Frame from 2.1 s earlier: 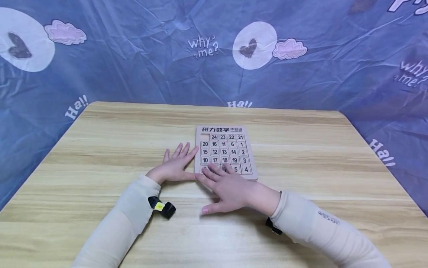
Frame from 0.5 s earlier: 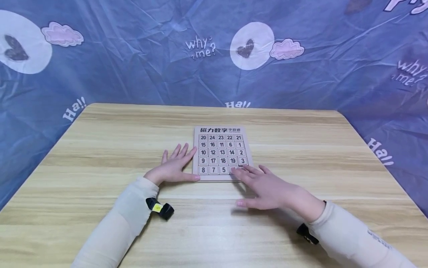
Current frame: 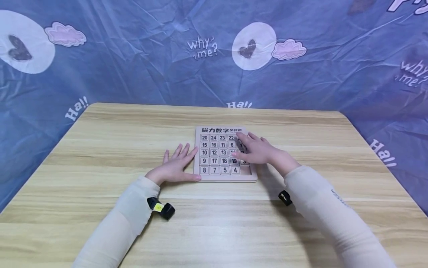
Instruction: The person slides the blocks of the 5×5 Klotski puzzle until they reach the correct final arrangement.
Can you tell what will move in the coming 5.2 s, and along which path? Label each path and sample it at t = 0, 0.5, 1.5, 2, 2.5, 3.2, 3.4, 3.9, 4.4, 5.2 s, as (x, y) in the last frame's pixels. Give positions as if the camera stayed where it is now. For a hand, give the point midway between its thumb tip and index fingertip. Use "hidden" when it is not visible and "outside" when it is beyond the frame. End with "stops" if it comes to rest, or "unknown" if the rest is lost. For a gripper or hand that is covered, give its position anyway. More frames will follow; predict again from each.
wooden tile number 3: (244, 162) (244, 166) hidden hidden (245, 170) (245, 170) (245, 170) (246, 170) (236, 170) (236, 170)
wooden tile number 4: (235, 170) (235, 170) (235, 170) (235, 170) (235, 170) (235, 170) (235, 170) (235, 170) (226, 170) (226, 171)
wooden tile number 5: (225, 170) (225, 170) (225, 170) (225, 170) (225, 170) (225, 170) (225, 170) (225, 170) (216, 170) (215, 171)
wooden tile number 7: (215, 170) (215, 170) (215, 170) (215, 170) (215, 170) (215, 170) (215, 170) (215, 170) (205, 170) (204, 170)
wooden tile number 8: (204, 170) (204, 170) (204, 170) (204, 170) (204, 169) (204, 160) stops
wooden tile number 20: (205, 138) (205, 138) (205, 138) (214, 138) stops
wooden tile number 22: (231, 138) (231, 138) (231, 138) (240, 138) stops
wooden tile number 23: (222, 138) (222, 138) (222, 138) (231, 138) stops
right hand: (239, 143) (240, 146) (198, 147) (207, 147) (205, 188) (204, 179) (220, 178) (252, 185) (241, 186) (241, 142)

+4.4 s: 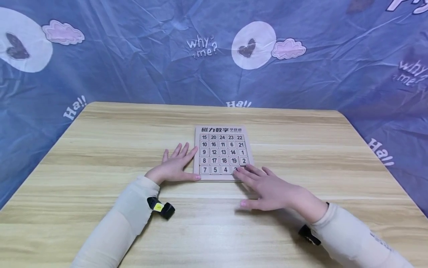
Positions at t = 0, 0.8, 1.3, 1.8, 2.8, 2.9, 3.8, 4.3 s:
wooden tile number 1: (242, 152) (242, 152) (243, 152) (243, 152) (244, 161) stops
wooden tile number 15: (204, 137) (204, 137) (204, 137) (204, 137) (204, 137) (204, 137) (212, 138) (213, 138)
wooden tile number 21: (241, 144) (241, 144) (241, 145) (241, 145) (242, 153) stops
right hand: (241, 186) (241, 142) (244, 153) (242, 152) (230, 184) (215, 173) (208, 154) (211, 165)

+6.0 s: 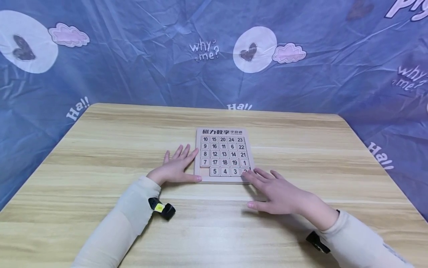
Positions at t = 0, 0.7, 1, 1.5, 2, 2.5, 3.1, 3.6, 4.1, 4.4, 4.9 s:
wooden tile number 1: (245, 163) (245, 163) (245, 163) hidden hidden hidden (246, 172) stops
wooden tile number 2: (245, 171) (236, 171) stops
wooden tile number 5: (215, 171) (215, 171) (215, 171) (215, 171) (215, 171) (215, 171) (215, 171) (206, 170) (206, 164) stops
wooden tile number 7: (205, 162) (205, 162) (205, 162) (205, 162) (205, 162) (205, 162) (205, 162) (205, 162) (205, 157) stops
wooden tile number 10: (205, 139) (205, 139) (205, 139) (205, 139) (205, 139) (206, 139) (211, 139) (215, 139) stops
wooden tile number 15: (214, 139) (214, 139) (214, 139) (214, 139) (214, 139) (215, 139) (219, 139) (223, 139) stops
wooden tile number 20: (223, 139) (223, 139) (223, 139) (223, 139) (223, 139) (224, 139) (228, 139) (232, 139) stops
wooden tile number 24: (231, 139) (231, 139) (231, 139) (231, 139) (231, 139) (232, 139) (236, 139) (241, 140) stops
right hand: (249, 190) (241, 155) (239, 146) (240, 155) unknown

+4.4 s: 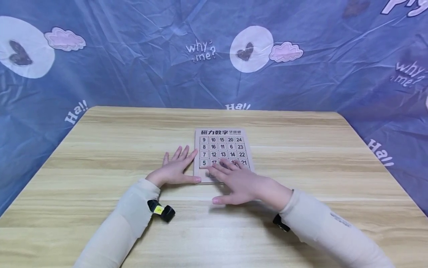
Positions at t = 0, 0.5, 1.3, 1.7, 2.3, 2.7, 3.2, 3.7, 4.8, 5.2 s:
wooden tile number 1: (245, 172) (245, 172) (235, 172) (235, 172) (235, 172) (235, 172) (235, 172) hidden hidden (232, 172)
wooden tile number 2: (231, 171) (231, 171) (231, 171) (231, 171) (231, 171) (231, 171) (231, 171) (231, 171) (231, 171) (222, 172)
wooden tile number 3: (220, 171) (220, 171) (220, 171) (220, 171) (220, 171) (220, 171) (220, 171) (220, 171) (220, 171) (211, 172)
wooden tile number 9: (204, 140) (204, 140) (204, 140) (204, 140) (204, 140) (204, 140) (208, 140) (213, 140) stops
wooden tile number 21: (244, 163) (244, 163) (244, 163) (244, 163) (245, 173) hidden hidden hidden hidden (243, 172)
wooden tile number 23: (241, 147) (241, 147) (241, 147) (241, 147) (240, 154) (240, 155) stops
right hand: (213, 184) (253, 188) (240, 181) (240, 144) (238, 154) unknown

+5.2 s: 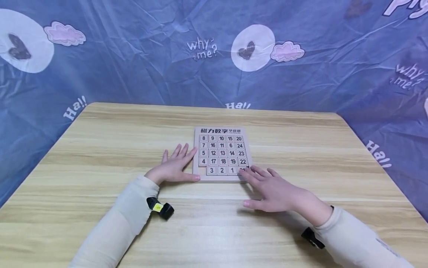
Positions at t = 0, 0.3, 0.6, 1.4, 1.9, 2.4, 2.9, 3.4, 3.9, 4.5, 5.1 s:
wooden tile number 1: (232, 170) (221, 170) stops
wooden tile number 2: (222, 170) (210, 170) stops
wooden tile number 3: (211, 170) (203, 171) (203, 171) (203, 171) (203, 171) (203, 171) (204, 171) (203, 163) stops
wooden tile number 8: (203, 138) (203, 138) (203, 138) (203, 138) (205, 138) (212, 138) stops
wooden tile number 10: (221, 138) (221, 138) (221, 138) (221, 138) (222, 138) (226, 138) (230, 139) stops
wooden tile number 15: (230, 138) (230, 138) (230, 138) (230, 138) (230, 138) (239, 139) stops
wooden tile number 21: (243, 170) (234, 171) stops
wooden tile number 22: (243, 162) (243, 162) (243, 162) (244, 170) (244, 171) (245, 171) (245, 171) (245, 171) (240, 171) (234, 170) (234, 171)
right hand: (246, 188) (238, 182) (236, 151) (232, 149) (202, 147) (213, 148) (204, 190) (204, 186) (233, 183) (237, 179) (241, 138)

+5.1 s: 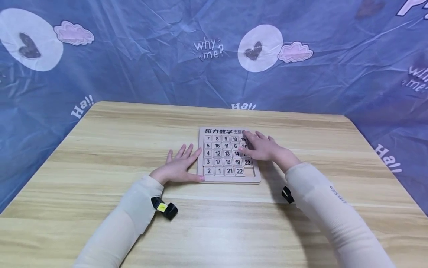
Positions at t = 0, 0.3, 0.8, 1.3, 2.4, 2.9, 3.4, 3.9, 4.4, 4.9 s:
wooden tile number 7: (208, 138) (208, 138) (208, 138) (208, 138) (208, 138) (213, 139) (218, 140) stops
wooden tile number 8: (217, 138) (217, 138) (217, 138) (217, 138) (217, 138) (222, 139) (227, 140) stops
wooden tile number 9: (226, 138) (226, 138) (226, 138) (226, 138) (226, 138) (231, 139) (236, 140) stops
wooden tile number 10: (235, 139) (235, 139) (235, 139) (235, 139) (235, 139) (240, 140) (245, 141) stops
wooden tile number 15: (243, 139) (245, 141) (245, 140) (245, 141) (246, 148) stops
wooden tile number 20: (245, 147) (246, 148) (246, 148) (246, 148) hidden hidden hidden (247, 156) stops
wooden tile number 23: (248, 162) (248, 164) (248, 164) (248, 165) hidden hidden hidden (250, 174) stops
wooden tile number 24: (246, 155) (247, 157) (247, 156) (247, 157) hidden hidden hidden (249, 165) stops
right hand: (247, 139) (249, 143) (248, 154) (247, 155) (210, 156) unknown

